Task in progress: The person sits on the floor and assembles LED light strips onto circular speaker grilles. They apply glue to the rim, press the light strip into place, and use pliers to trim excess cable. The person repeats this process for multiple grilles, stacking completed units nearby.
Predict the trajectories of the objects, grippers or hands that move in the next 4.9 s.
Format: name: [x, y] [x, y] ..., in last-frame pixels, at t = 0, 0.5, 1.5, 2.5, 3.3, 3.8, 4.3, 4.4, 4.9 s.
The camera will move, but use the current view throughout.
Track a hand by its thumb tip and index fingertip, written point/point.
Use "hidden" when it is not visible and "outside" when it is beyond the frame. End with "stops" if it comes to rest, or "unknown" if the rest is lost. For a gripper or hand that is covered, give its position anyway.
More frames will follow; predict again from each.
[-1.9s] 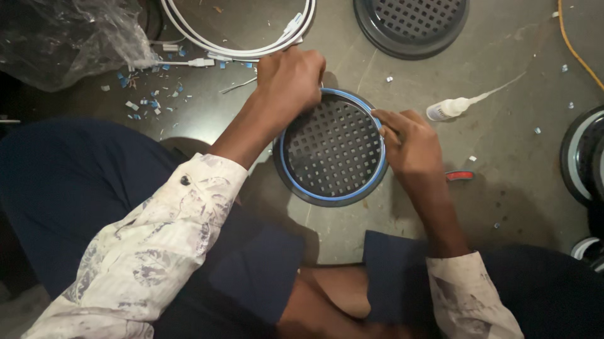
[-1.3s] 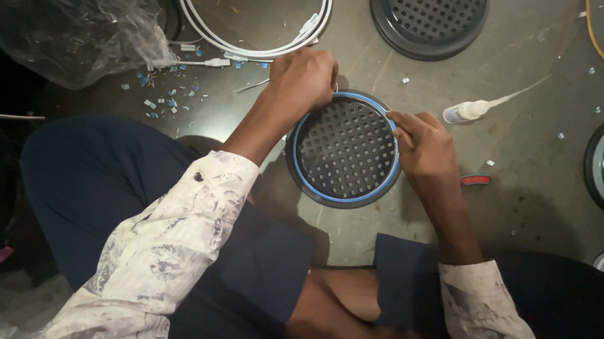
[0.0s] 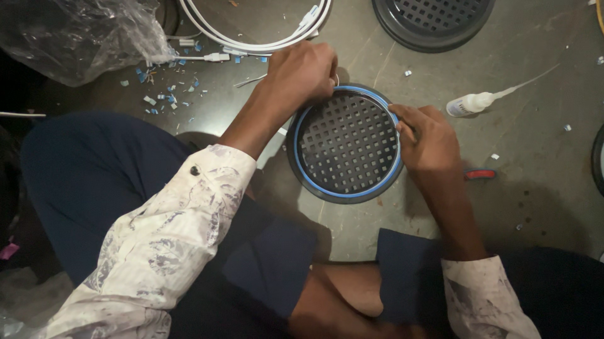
red-handled wire cutter pliers: [477, 174] [477, 174] [448, 204] [449, 154] [454, 135] [438, 124] [439, 125] [439, 125] [441, 133]
left hand: [327, 78]/[328, 71] [328, 79]/[329, 73] [329, 76]/[327, 69] [401, 76]/[388, 67] [417, 102]/[412, 90] [429, 106]/[418, 98] [428, 115]/[422, 110] [429, 114]/[424, 110] [431, 110]/[431, 109]
right hand: [397, 121]/[394, 105] [401, 123]/[394, 105] [426, 159]/[446, 137] [448, 168]/[454, 155] [452, 143]/[448, 137] [431, 137]/[441, 122] [430, 135]/[437, 121] [429, 135]/[436, 122] [425, 125]/[439, 136]

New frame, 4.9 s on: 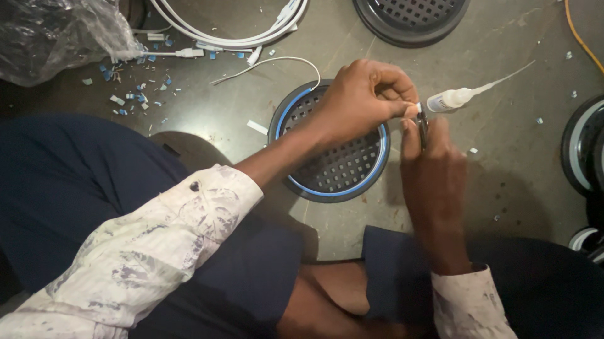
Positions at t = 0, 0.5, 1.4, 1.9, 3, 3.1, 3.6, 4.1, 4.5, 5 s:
red-handled wire cutter pliers: [423, 130] [412, 130] [411, 125] [414, 123] [412, 124] [415, 119] [413, 121] [423, 120] [411, 123] [416, 120]
left hand: [412, 107]/[412, 107] [400, 100]/[397, 95] [401, 101]/[394, 97] [400, 99]/[397, 96] [402, 102]/[399, 99] [402, 99]/[399, 98] [404, 99]/[400, 99] [398, 94]/[393, 94] [401, 100]/[396, 99] [404, 101]/[399, 98]
right hand: [407, 122]/[421, 133] [397, 135]/[407, 129] [400, 137]/[411, 110] [403, 130]/[413, 130] [403, 133]/[412, 112] [407, 131]/[417, 129] [404, 132]/[411, 119] [412, 132]/[417, 119] [403, 133]/[410, 119] [405, 132]/[422, 138]

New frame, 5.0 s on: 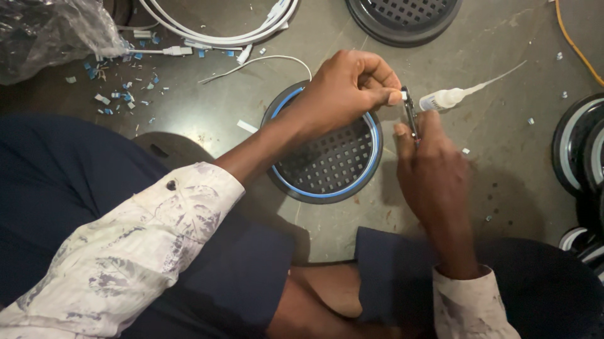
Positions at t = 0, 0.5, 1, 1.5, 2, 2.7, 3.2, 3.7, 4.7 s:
red-handled wire cutter pliers: [411, 117] [410, 121] [409, 119] [413, 115] [414, 116] [415, 119] [428, 110] [416, 117] [410, 137]
left hand: [399, 97]/[394, 94] [397, 101]/[394, 98] [394, 97]/[394, 97] [398, 96]/[395, 97] [398, 98]/[395, 96] [399, 101]/[394, 97] [398, 101]/[395, 96] [402, 98]/[406, 98] [390, 103]/[397, 87]
right hand: [400, 129]/[417, 135] [400, 130]/[411, 117] [399, 128]/[406, 123] [401, 131]/[418, 126] [404, 130]/[418, 128] [404, 126]/[416, 108] [416, 120]/[423, 111] [406, 128]/[415, 116] [407, 153]/[426, 144]

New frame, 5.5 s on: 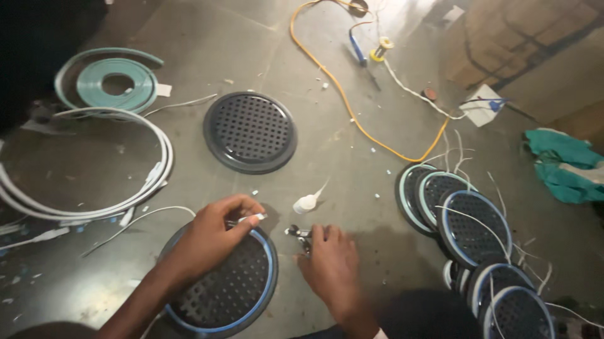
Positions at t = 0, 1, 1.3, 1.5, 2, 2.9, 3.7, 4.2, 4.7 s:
blue LED light strip: [225, 328] [269, 277] [259, 241] hidden hidden [221, 330] [210, 321] stops
red-handled wire cutter pliers: [303, 238] [308, 256] stops
blue soldering iron with yellow cord: [361, 55] [361, 55] [361, 55] [361, 55] [353, 63] [390, 198] [330, 227] stops
left hand: [255, 221]/[257, 216] [251, 224]/[252, 217] [249, 226]/[246, 221] [246, 229]/[246, 225] [242, 236]/[245, 232] [252, 222]/[256, 218] [258, 229]/[264, 221] stops
right hand: [297, 259]/[315, 236] [360, 223]/[374, 211] [376, 95]/[384, 94] [366, 67]/[369, 61] [357, 70]/[358, 72] [434, 202]/[428, 211] [345, 218]/[341, 226] stops

